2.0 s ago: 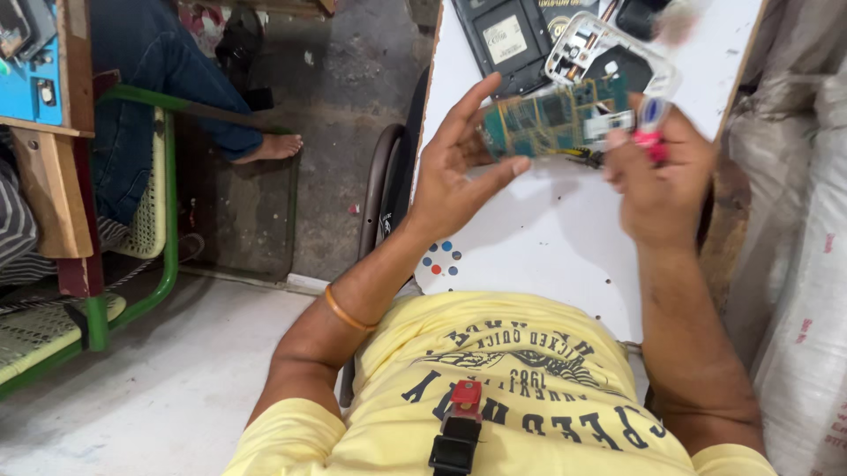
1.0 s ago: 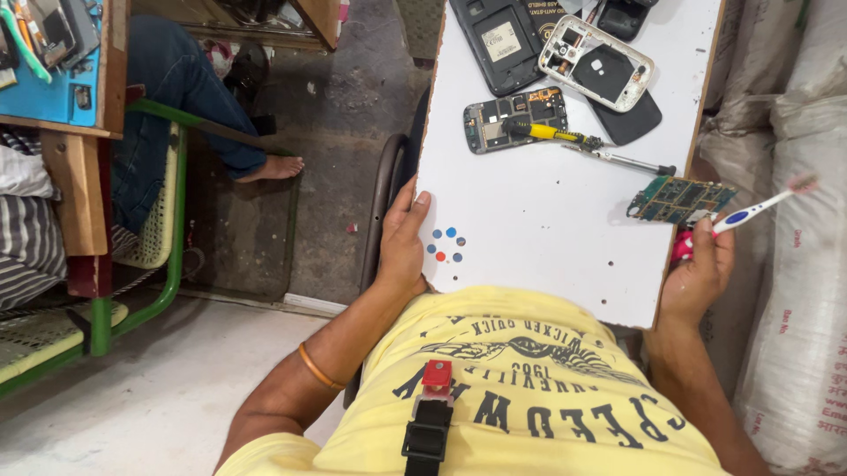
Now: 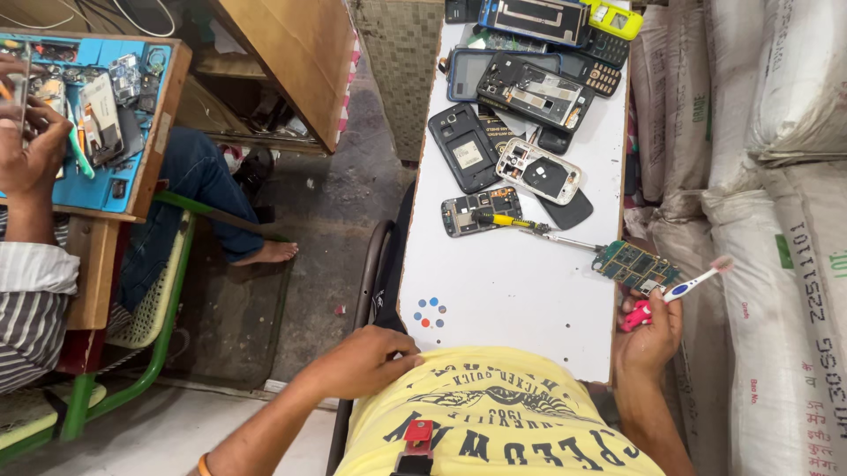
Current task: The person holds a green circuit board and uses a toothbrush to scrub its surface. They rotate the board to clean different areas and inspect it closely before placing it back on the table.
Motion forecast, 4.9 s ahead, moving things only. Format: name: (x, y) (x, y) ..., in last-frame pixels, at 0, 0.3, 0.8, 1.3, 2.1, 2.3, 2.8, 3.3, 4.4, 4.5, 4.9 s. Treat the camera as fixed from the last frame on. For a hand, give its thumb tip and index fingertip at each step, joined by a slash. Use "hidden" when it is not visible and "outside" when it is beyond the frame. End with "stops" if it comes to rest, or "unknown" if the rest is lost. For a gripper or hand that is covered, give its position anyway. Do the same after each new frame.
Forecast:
green circuit board: (635, 267) (629, 262) (606, 228) (534, 212) (533, 208) (533, 222) (466, 246) (481, 254) (461, 225) stops
blue, white and pink toothbrush: (680, 290) (670, 283) (657, 243) (596, 199) (589, 201) (594, 216) (516, 233) (532, 247) (462, 264) (480, 252) (485, 249)
left hand: (414, 363)/(409, 366) (454, 355)/(459, 367) (573, 375)/(584, 396) (522, 397)/(532, 369) (502, 314)/(519, 301) (436, 236)/(443, 219) (423, 232)/(445, 227) (429, 244)/(448, 243) (416, 234)/(438, 219) stops
right hand: (657, 290)/(653, 279) (647, 285)/(644, 274) (634, 246)/(634, 238) (575, 211)/(578, 198) (567, 212)/(570, 209) (565, 229)/(572, 222) (504, 248)/(514, 250) (517, 254)/(520, 263) (476, 276)/(470, 262) (488, 263)/(481, 248) (484, 262)/(482, 256)

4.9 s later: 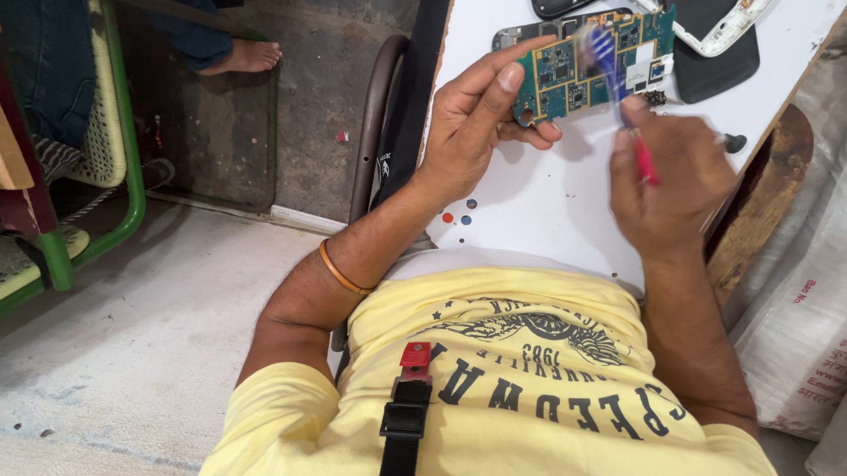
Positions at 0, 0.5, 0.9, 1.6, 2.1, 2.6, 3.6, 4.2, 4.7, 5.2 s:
green circuit board: (594, 65) (592, 59) (579, 58) (604, 54) (568, 42) (558, 49) (563, 25) (589, 36) (601, 54) (576, 10)
blue, white and pink toothbrush: (623, 108) (645, 99) (666, 86) (599, 131) (612, 116) (617, 122) (602, 123) (595, 112) (595, 116) (581, 122)
left hand: (507, 77)/(546, 44) (504, 75)/(540, 44) (532, 111)/(542, 73) (535, 114)/(545, 86) (489, 68)/(510, 33) (469, 53)/(504, 45) (481, 56)/(505, 8) (510, 71)/(539, 18) (525, 87)/(553, 34) (495, 60)/(519, 8)
right hand: (611, 132)/(617, 121) (640, 125)/(647, 97) (651, 128)/(665, 91) (614, 146)/(624, 127) (616, 133)/(626, 106) (620, 140)/(630, 118) (613, 146)/(619, 115) (602, 135)/(609, 105) (598, 139)/(605, 111) (596, 145)/(597, 119)

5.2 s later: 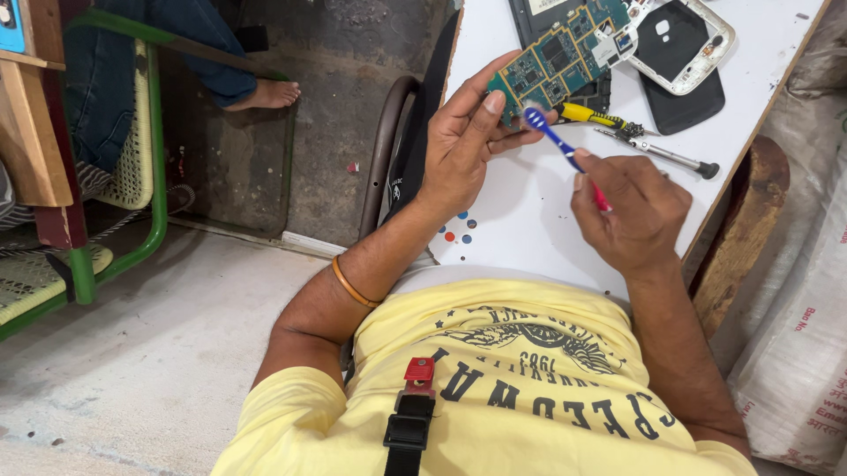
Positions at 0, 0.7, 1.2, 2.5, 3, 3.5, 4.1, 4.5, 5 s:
green circuit board: (561, 59) (577, 62) (560, 61) (579, 86) (576, 89) (564, 85) (578, 99) (571, 90) (562, 69)
blue, white and pink toothbrush: (569, 153) (562, 151) (642, 123) (559, 152) (643, 119) (614, 133) (615, 131) (608, 136) (589, 140)
left hand: (492, 100)/(512, 57) (497, 105)/(521, 60) (487, 98)/(510, 59) (502, 109)/(530, 72) (502, 111)/(527, 73) (491, 102)/(515, 64) (502, 115)/(531, 77) (498, 109)/(523, 69) (497, 106)/(517, 61)
right hand: (583, 174)/(583, 150) (573, 171)/(570, 149) (639, 145)/(652, 122) (567, 172)/(567, 149) (633, 148)/(648, 116) (617, 157)/(625, 136) (613, 151)/(625, 130) (609, 155)/(620, 132) (594, 158)/(596, 136)

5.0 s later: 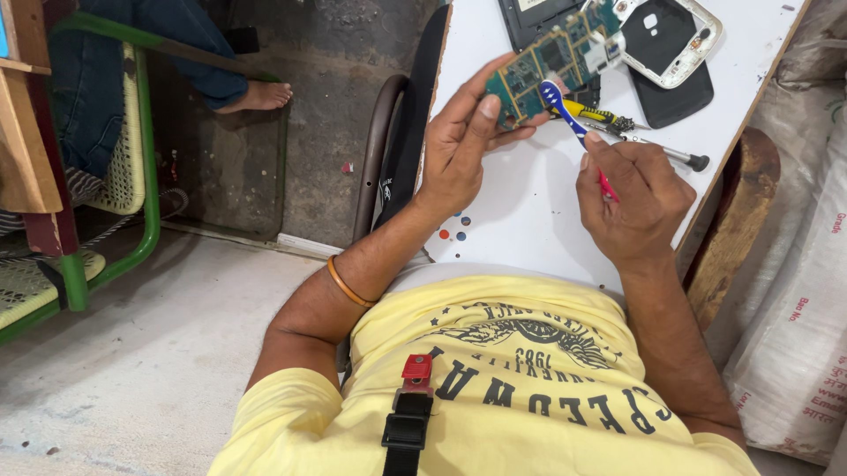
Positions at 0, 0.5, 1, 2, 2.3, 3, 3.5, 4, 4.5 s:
green circuit board: (555, 65) (551, 60) (562, 74) (568, 88) (561, 82) (574, 95) (559, 81) (558, 82) (575, 91)
blue, white and pink toothbrush: (584, 136) (580, 140) (576, 141) (610, 124) (611, 124) (622, 125) (618, 123) (641, 150) (660, 70)
left hand: (489, 104)/(509, 58) (483, 97)/(501, 54) (491, 106)/(513, 61) (493, 104)/(520, 68) (487, 103)/(511, 64) (496, 113)/(523, 73) (483, 101)/(510, 65) (482, 99)/(507, 66) (493, 106)/(519, 68)
right hand: (588, 155)/(590, 133) (585, 160)/(586, 137) (583, 160)/(582, 140) (611, 144)/(619, 122) (609, 145)/(622, 126) (619, 143)/(634, 121) (613, 146)/(629, 127) (626, 156)/(642, 148) (650, 113)/(635, 118)

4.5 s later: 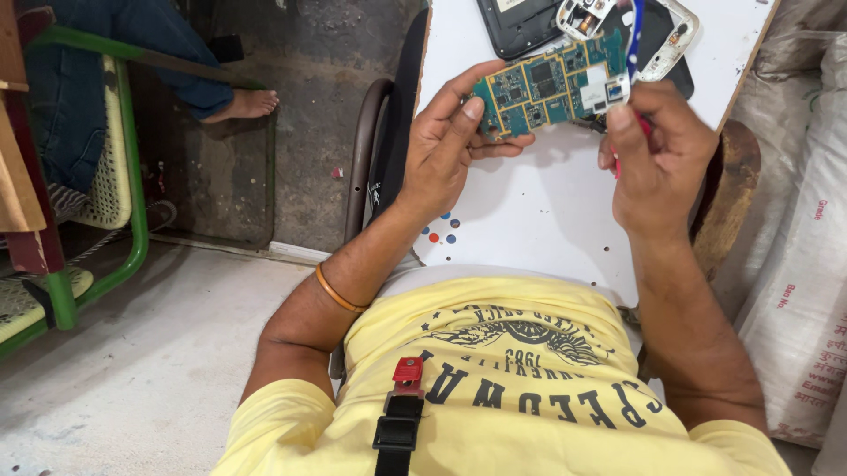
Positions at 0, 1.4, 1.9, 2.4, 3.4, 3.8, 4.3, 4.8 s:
green circuit board: (551, 87) (560, 107) (559, 107) (553, 107) (546, 125) stops
blue, white and pink toothbrush: (633, 63) (634, 46) (633, 42) (625, 42) (609, 35) (583, 36) (602, 29) (596, 31)
left hand: (470, 106)/(495, 67) (508, 156)/(528, 104) (513, 153)/(531, 109) (512, 151)/(528, 108) (524, 168)/(529, 122) stops
right hand: (625, 107)/(612, 112) (634, 88)/(619, 101) (632, 84)/(615, 96) (631, 81)/(609, 95) (582, 79)/(594, 53) (573, 75)/(582, 55) (582, 73)/(591, 52) (570, 78)/(589, 56)

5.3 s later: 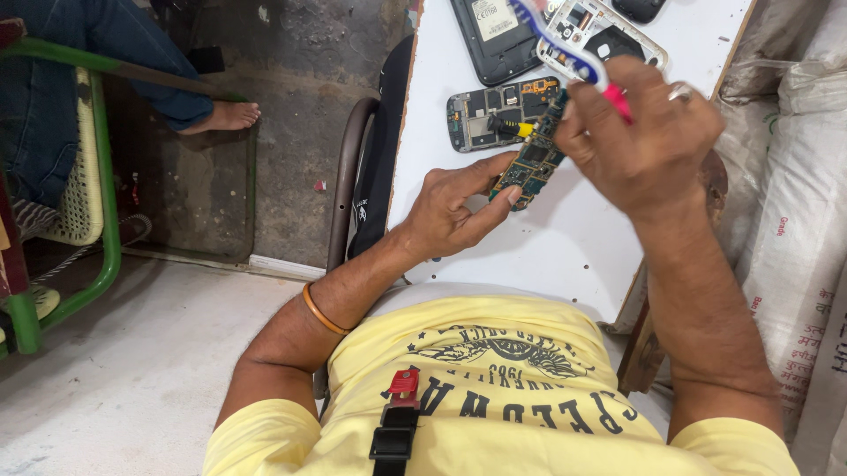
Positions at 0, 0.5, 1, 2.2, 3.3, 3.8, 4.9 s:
green circuit board: (535, 153) (542, 133) (548, 145) (535, 151) (529, 158) (542, 154) (537, 154)
blue, white and pink toothbrush: (582, 61) (665, 48) (604, 53) (598, 67) (595, 85) (604, 71) (605, 73)
left hand: (512, 194)/(521, 151) (499, 175)/(517, 136) (509, 181)/(521, 144) (492, 172)/(511, 144) (486, 169)/(509, 149) (509, 181)/(517, 147) (510, 186)/(518, 149)
right hand: (575, 94)/(581, 77) (638, 87)/(637, 75) (568, 114)/(590, 86) (591, 106)/(592, 100) (590, 132)/(587, 114) (577, 118)/(593, 105) (569, 121)/(589, 102)

